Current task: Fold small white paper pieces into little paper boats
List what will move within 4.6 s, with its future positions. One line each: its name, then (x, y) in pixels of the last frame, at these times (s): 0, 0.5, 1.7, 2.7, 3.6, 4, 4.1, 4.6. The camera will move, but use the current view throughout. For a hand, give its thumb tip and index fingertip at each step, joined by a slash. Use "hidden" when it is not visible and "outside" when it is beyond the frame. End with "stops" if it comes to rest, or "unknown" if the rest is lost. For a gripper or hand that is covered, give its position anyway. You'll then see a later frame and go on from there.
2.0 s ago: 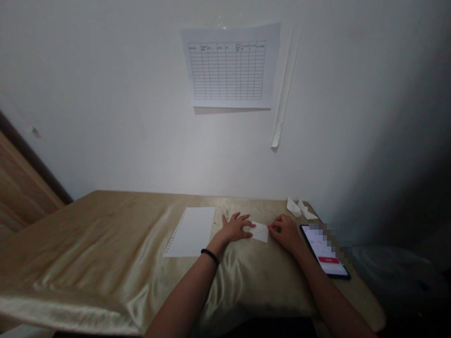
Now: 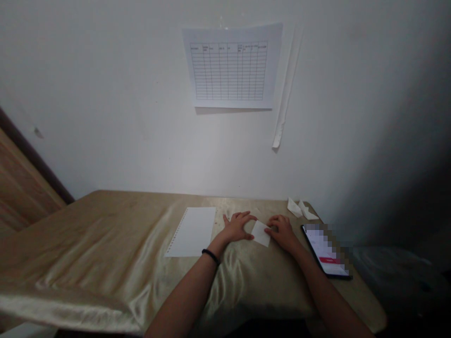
small folded white paper: (261, 233) (269, 218) (257, 225) stops
left hand: (253, 241)/(256, 220) (257, 235)/(255, 214) (256, 236)/(256, 222) (254, 227)/(250, 229) (255, 226)/(255, 227) stops
right hand: (267, 229)/(267, 227) (275, 218)/(275, 221) (269, 231)/(262, 226) (264, 226)/(264, 229) (260, 225)/(260, 226) stops

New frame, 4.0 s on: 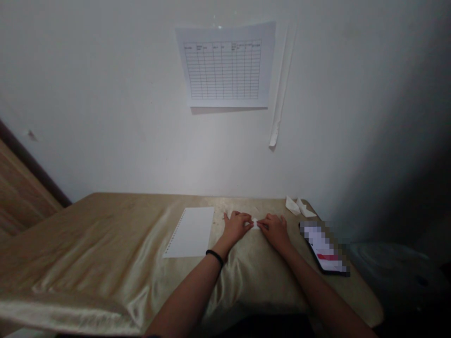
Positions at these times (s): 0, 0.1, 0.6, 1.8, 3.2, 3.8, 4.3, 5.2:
left hand: (254, 225)/(253, 225) (254, 225)/(253, 225) (254, 226)/(255, 224) (254, 229)/(257, 220) (258, 235)/(258, 227) stops
right hand: (259, 224)/(258, 225) (259, 224)/(258, 224) (259, 224)/(258, 226) (261, 226)/(259, 220) (268, 227)/(265, 225) (269, 224)/(267, 222) (272, 219)/(270, 218) (261, 235)/(260, 235)

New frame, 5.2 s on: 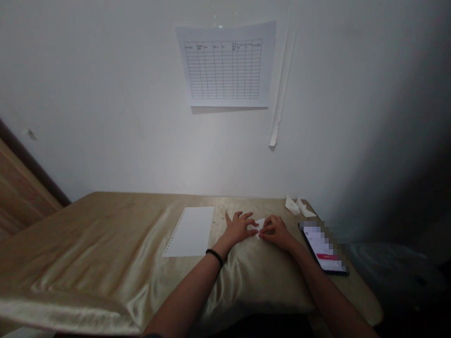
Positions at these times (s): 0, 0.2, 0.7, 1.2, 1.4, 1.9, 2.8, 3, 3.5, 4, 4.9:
right hand: (260, 235)/(260, 235) (260, 238)/(260, 238) (262, 234)/(261, 234) (266, 226)/(265, 226) (266, 226)/(265, 225) (268, 221)/(268, 220) (264, 230)/(263, 230) (262, 233)/(261, 233) (264, 229)/(263, 229) (265, 226)/(264, 226) (268, 223)/(263, 216)

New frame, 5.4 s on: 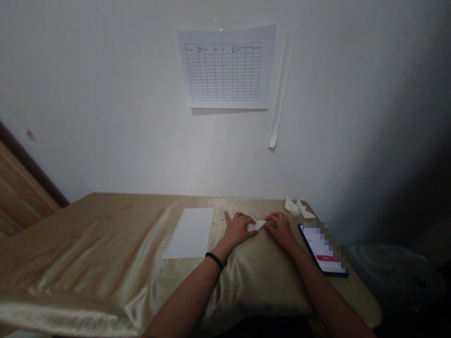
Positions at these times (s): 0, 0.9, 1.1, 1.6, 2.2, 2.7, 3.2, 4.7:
left hand: (258, 233)/(256, 225) (259, 226)/(255, 220) (260, 225)/(256, 220) (258, 225)/(257, 220) (253, 227)/(256, 220) (250, 228)/(253, 224) (248, 230)/(252, 227) (254, 235)/(252, 226)
right hand: (266, 225)/(265, 221) (262, 223)/(261, 220) (261, 224)/(261, 218) (263, 223)/(261, 215) (265, 224)/(260, 219) (266, 227)/(259, 223) (267, 231)/(259, 230) (260, 233)/(260, 235)

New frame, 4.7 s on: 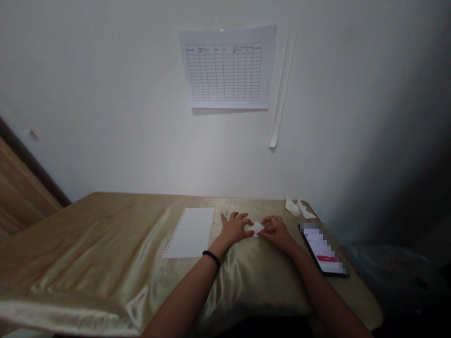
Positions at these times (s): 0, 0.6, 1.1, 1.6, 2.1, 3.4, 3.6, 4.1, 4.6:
right hand: (261, 233)/(261, 235) (260, 231)/(259, 233) (260, 228)/(259, 228) (260, 233)/(261, 235) (260, 227)/(259, 228) (267, 228)/(266, 228) stops

